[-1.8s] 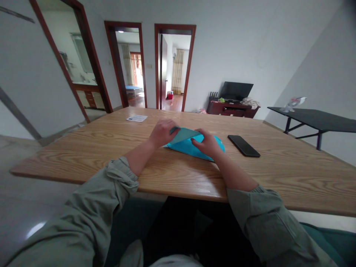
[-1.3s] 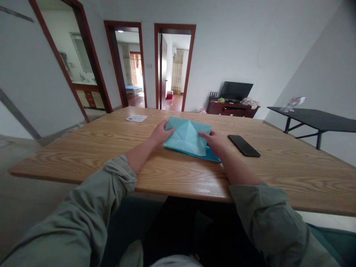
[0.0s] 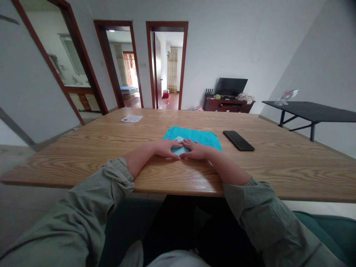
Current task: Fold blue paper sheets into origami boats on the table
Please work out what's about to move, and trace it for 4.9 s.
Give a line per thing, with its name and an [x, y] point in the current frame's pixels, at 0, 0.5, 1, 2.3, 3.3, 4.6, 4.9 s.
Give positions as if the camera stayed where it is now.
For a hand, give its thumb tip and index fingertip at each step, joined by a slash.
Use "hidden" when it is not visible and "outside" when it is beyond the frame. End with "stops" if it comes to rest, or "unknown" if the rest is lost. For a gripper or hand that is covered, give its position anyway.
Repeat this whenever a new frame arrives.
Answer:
left hand: [180, 160]/[184, 146] [172, 150]/[178, 150] [172, 147]/[175, 142] [168, 142]/[168, 141] [165, 144]/[170, 141] [168, 146]/[169, 140] [167, 150]/[167, 141]
right hand: [180, 157]/[180, 141] [186, 151]/[181, 146] [192, 145]/[190, 141] [192, 143]/[193, 138] [194, 146]/[192, 142] [194, 145]/[194, 143] [195, 146]/[195, 144]

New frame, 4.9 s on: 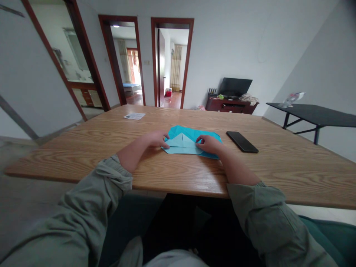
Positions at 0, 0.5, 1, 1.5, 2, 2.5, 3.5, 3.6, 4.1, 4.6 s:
light blue folded origami paper: [182, 145] [184, 138] [183, 137] [183, 144] stops
left hand: [169, 148]/[169, 139] [170, 142]/[168, 140] [165, 137]/[168, 137] [169, 141]/[170, 138] [168, 141]/[167, 135] [167, 139]/[168, 135] [168, 140]/[168, 136] stops

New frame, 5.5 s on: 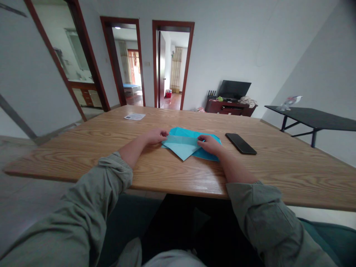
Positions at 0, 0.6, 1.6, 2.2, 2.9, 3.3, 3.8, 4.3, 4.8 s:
light blue folded origami paper: [183, 146] [183, 145] [179, 146] [186, 135] [181, 123] [190, 119] [191, 121] [189, 121] [187, 124]
left hand: [168, 140]/[169, 137] [165, 139]/[168, 138] [169, 146]/[172, 139] [174, 130]/[172, 135] [187, 121]/[187, 124] [192, 125]/[193, 121] [192, 129]/[188, 117] [188, 127]/[191, 118] [185, 132]/[187, 119]
right hand: [199, 142]/[196, 142] [202, 142]/[198, 140] [182, 156]/[181, 142] [194, 135]/[191, 136] [181, 137]/[186, 118] [188, 130]/[189, 116] [188, 131]/[182, 126] [184, 134]/[185, 122] [187, 135]/[185, 122]

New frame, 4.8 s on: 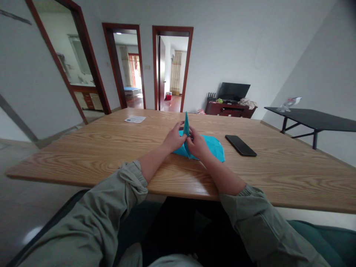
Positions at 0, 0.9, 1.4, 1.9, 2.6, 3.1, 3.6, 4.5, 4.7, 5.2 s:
light blue folded origami paper: [186, 127] [184, 147] [183, 147] [184, 146] [183, 151] [183, 153] [186, 143] [180, 131] [180, 132] [183, 138]
left hand: [185, 134]/[186, 122] [173, 145]/[182, 141] [182, 155]/[183, 143] [183, 154]/[188, 147] [180, 146]/[181, 144] [180, 154]/[177, 145] [181, 140]/[178, 141] [177, 128]/[179, 127] [178, 130]/[180, 128] [184, 135]/[186, 134]
right hand: [187, 137]/[185, 125] [194, 146]/[185, 139] [188, 153]/[184, 143] [188, 154]/[184, 144] [190, 147]/[190, 143] [188, 149]/[188, 144] [191, 140]/[191, 141] [190, 142]/[184, 134] [190, 146]/[183, 133] [188, 148]/[182, 144]

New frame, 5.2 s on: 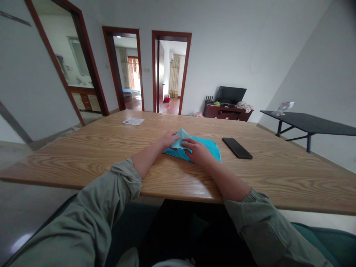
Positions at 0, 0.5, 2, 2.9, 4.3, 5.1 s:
light blue folded origami paper: [181, 140] [190, 139] [190, 135] [190, 142] [187, 143] [186, 152]
left hand: [182, 137]/[183, 137] [189, 138]/[189, 141] [191, 139]/[193, 132] [188, 141]/[190, 133] [186, 146]/[189, 141] [180, 149]/[183, 147]
right hand: [186, 150]/[179, 146] [189, 141]/[193, 130] [188, 141]/[185, 135] [196, 142]/[189, 134] [189, 144]/[189, 145] [192, 148]/[192, 148]

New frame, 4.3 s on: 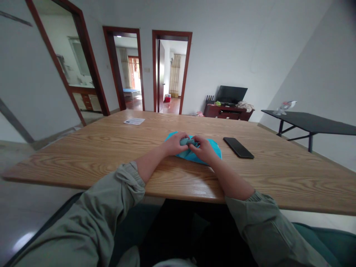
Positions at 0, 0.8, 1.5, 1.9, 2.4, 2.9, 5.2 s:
light blue folded origami paper: [188, 143] [187, 152] [187, 153] [187, 154] [184, 154] [183, 153] [140, 130]
left hand: [187, 147]/[190, 142] [180, 149]/[183, 147] [177, 150]/[182, 151] [183, 151]/[184, 150] [180, 150]/[183, 150] [179, 151]/[182, 146] [147, 122]/[143, 114]
right hand: [190, 145]/[190, 145] [193, 148]/[192, 148] [198, 146]/[195, 148] [195, 147]/[190, 147] [188, 155]/[189, 153] [189, 153]/[190, 156] [184, 159]/[185, 148]

